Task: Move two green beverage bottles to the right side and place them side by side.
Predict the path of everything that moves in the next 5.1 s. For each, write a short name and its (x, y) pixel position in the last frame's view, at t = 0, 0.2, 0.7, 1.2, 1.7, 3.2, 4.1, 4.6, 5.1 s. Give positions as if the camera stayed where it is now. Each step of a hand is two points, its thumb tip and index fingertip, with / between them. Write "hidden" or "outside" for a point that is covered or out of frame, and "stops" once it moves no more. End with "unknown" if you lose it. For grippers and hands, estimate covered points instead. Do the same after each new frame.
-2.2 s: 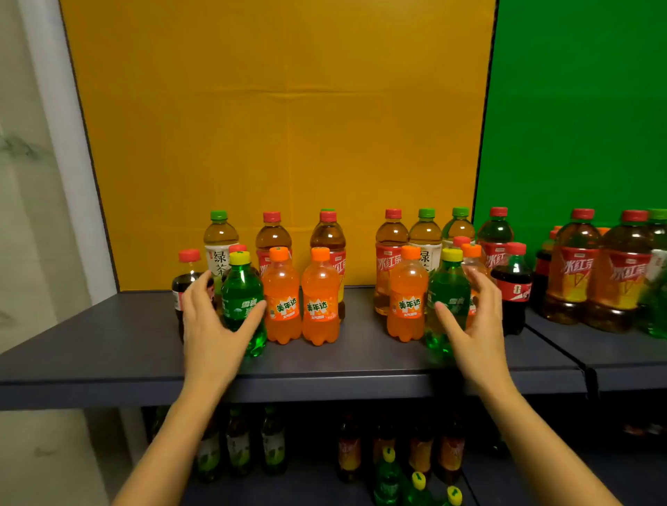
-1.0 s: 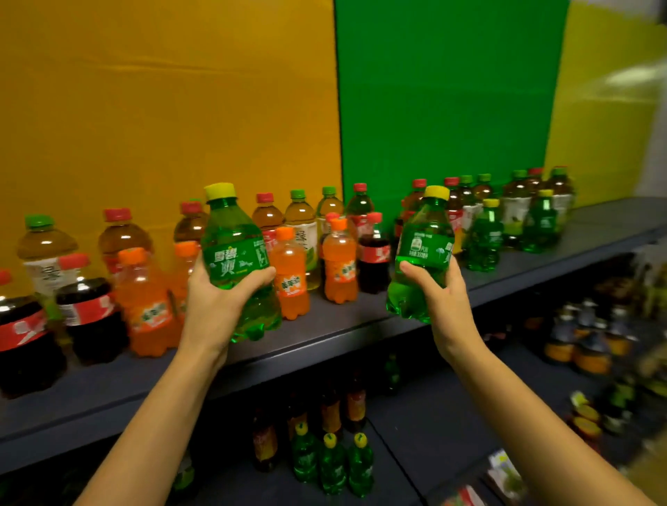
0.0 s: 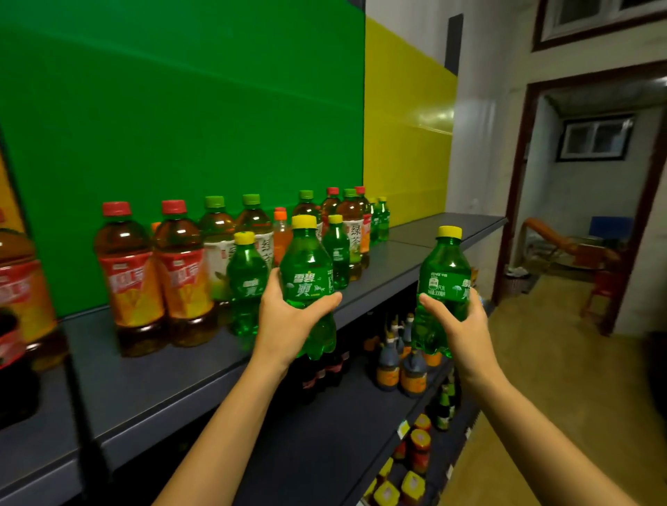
small green Sprite bottle: (308, 289) (360, 270) (398, 236) (399, 224) (384, 226) (367, 228) stops
small green Sprite bottle: (443, 292) (456, 275) (449, 229) (426, 213) (393, 220) (376, 225) stops
small green Sprite bottle: (247, 287) (247, 287) (247, 287) (247, 287) (247, 287) (247, 287) (247, 287) (245, 286) (288, 262)
left hand: (339, 295)/(311, 264) (386, 275)/(364, 249) (418, 237)/(398, 219) (416, 226)/(397, 212) (395, 229)/(375, 218) (373, 238)/(355, 223) (334, 249)/(323, 246) (275, 281)/(236, 268) (303, 266)/(300, 247)
right hand: (421, 295)/(437, 275) (439, 277)/(451, 262) (437, 231)/(446, 221) (419, 214)/(419, 207) (393, 225)/(387, 213) (377, 237)/(376, 221) (377, 243)/(372, 217) (335, 263)/(347, 225) (335, 271)/(328, 244)

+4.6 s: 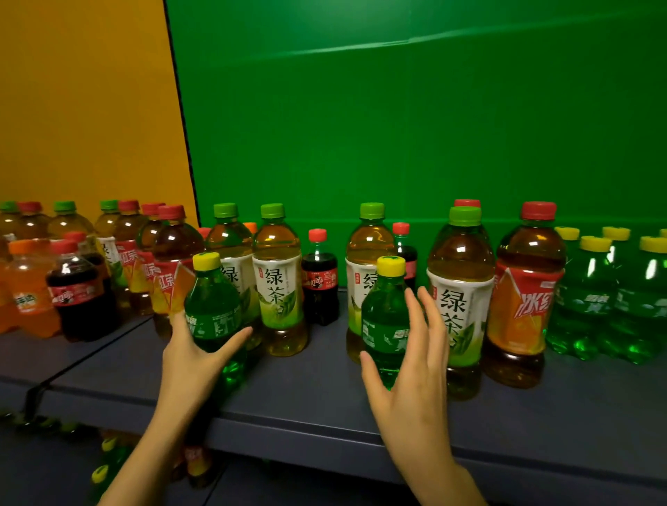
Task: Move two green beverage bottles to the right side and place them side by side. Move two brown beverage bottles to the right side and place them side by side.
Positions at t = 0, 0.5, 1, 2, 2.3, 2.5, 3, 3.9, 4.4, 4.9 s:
small green Sprite bottle: (215, 318) (230, 313) (462, 275) outside outside outside outside outside stops
small green Sprite bottle: (388, 321) (366, 336) (592, 320) outside outside outside outside outside outside outside
left hand: (250, 330)/(209, 293) (270, 327)/(237, 299) (565, 327)/(497, 248) outside outside outside outside outside outside (573, 366)/(544, 319)
right hand: (361, 348)/(400, 285) (329, 363)/(369, 308) (559, 372)/(597, 292) outside outside outside outside outside outside (503, 313)/(528, 270)

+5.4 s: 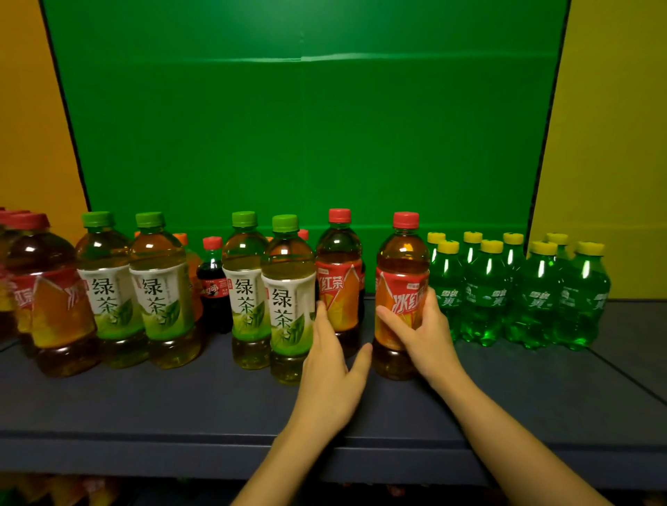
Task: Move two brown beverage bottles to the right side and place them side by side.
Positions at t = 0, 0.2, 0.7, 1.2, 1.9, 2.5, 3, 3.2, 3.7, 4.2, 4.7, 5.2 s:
red-capped brown iced tea bottle: (340, 282) (339, 283) (358, 289) (370, 279) (40, 333) outside outside outside outside outside outside outside
red-capped brown iced tea bottle: (401, 296) (404, 299) (425, 302) (451, 302) (240, 319) (42, 310) outside outside outside outside outside outside
left hand: (375, 339)/(326, 285) (372, 321)/(315, 281) (386, 311)/(346, 289) (419, 302)/(369, 264) (121, 323)/(43, 296) outside outside outside outside outside outside outside
right hand: (374, 309)/(397, 284) (378, 311)/(400, 284) (402, 314)/(419, 293) (433, 311)/(433, 283) (199, 339)/(226, 289) outside/(50, 273) outside outside outside outside outside outside

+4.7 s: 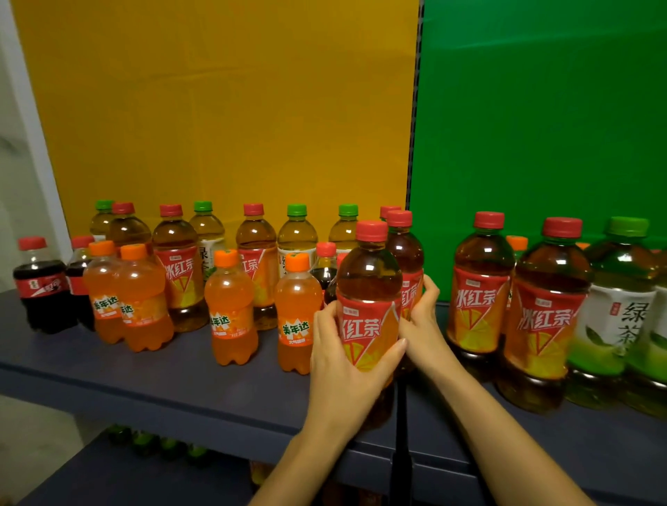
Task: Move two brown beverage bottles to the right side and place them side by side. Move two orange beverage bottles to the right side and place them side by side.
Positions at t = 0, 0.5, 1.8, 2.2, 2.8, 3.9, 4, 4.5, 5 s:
red-capped brown iced tea bottle: (404, 287) (395, 262) stops
small orange Mirinda bottle: (231, 308) (231, 308) (220, 313) (208, 324) (422, 343) outside outside outside outside
small orange Mirinda bottle: (298, 313) (298, 313) (275, 314) (275, 343) (554, 384) outside outside outside outside
left hand: (410, 346)/(359, 296) (402, 338)/(350, 288) (247, 316)/(226, 290) (224, 331)/(225, 291) (462, 383)/(446, 311) outside outside outside outside
right hand: (367, 297)/(411, 262) (411, 288)/(428, 257) (235, 315)/(286, 278) (227, 337)/(272, 316) (524, 380)/(545, 342) outside outside outside outside

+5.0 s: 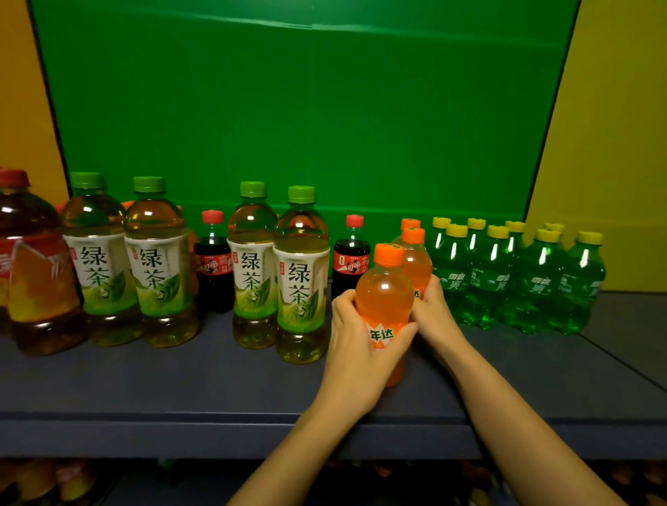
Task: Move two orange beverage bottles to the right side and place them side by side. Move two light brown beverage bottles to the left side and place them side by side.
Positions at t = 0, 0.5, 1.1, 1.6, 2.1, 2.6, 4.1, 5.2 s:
small orange Mirinda bottle: (384, 315) (398, 309) (384, 316) stops
green-capped green tea bottle: (253, 266) (253, 266) (255, 266) (222, 287) outside hidden outside outside
green-capped green tea bottle: (302, 274) (302, 274) (303, 276) (294, 289) (86, 305) outside outside outside
left hand: (422, 331)/(371, 293) (417, 324)/(371, 274) (280, 270)/(248, 253) (248, 280)/(230, 267) outside unknown
right hand: (382, 283)/(403, 282) (431, 262)/(448, 231) (268, 300)/(326, 241) (263, 307)/(293, 272) (37, 332)/(96, 278) outside outside outside

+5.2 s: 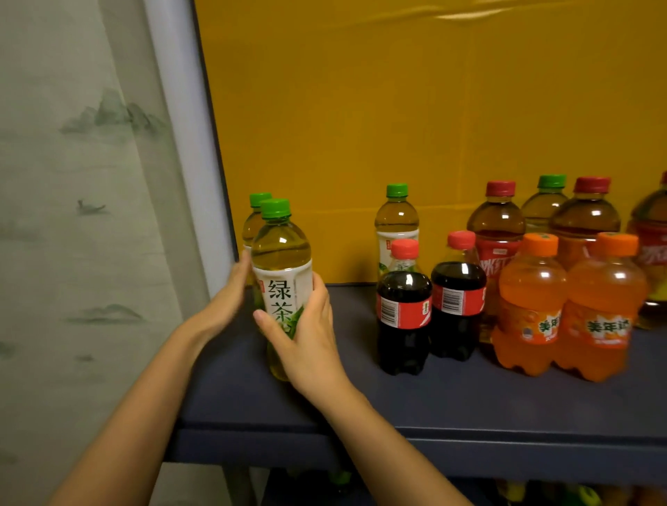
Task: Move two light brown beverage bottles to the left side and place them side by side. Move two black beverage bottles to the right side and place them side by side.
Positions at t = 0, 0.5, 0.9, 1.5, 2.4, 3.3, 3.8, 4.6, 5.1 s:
small cola bottle: (403, 308) (403, 308) (403, 304) (399, 297) outside outside outside outside outside
small cola bottle: (457, 296) (457, 296) (453, 295) (463, 308) outside outside outside outside outside
left hand: (248, 254)/(271, 256) (378, 283)/(363, 253) (441, 342)/(395, 276) (443, 324)/(410, 274) outside outside outside outside outside
right hand: (255, 311)/(304, 265) (455, 255)/(471, 212) (430, 294)/(472, 235) (435, 304)/(451, 273) outside outside outside outside outside

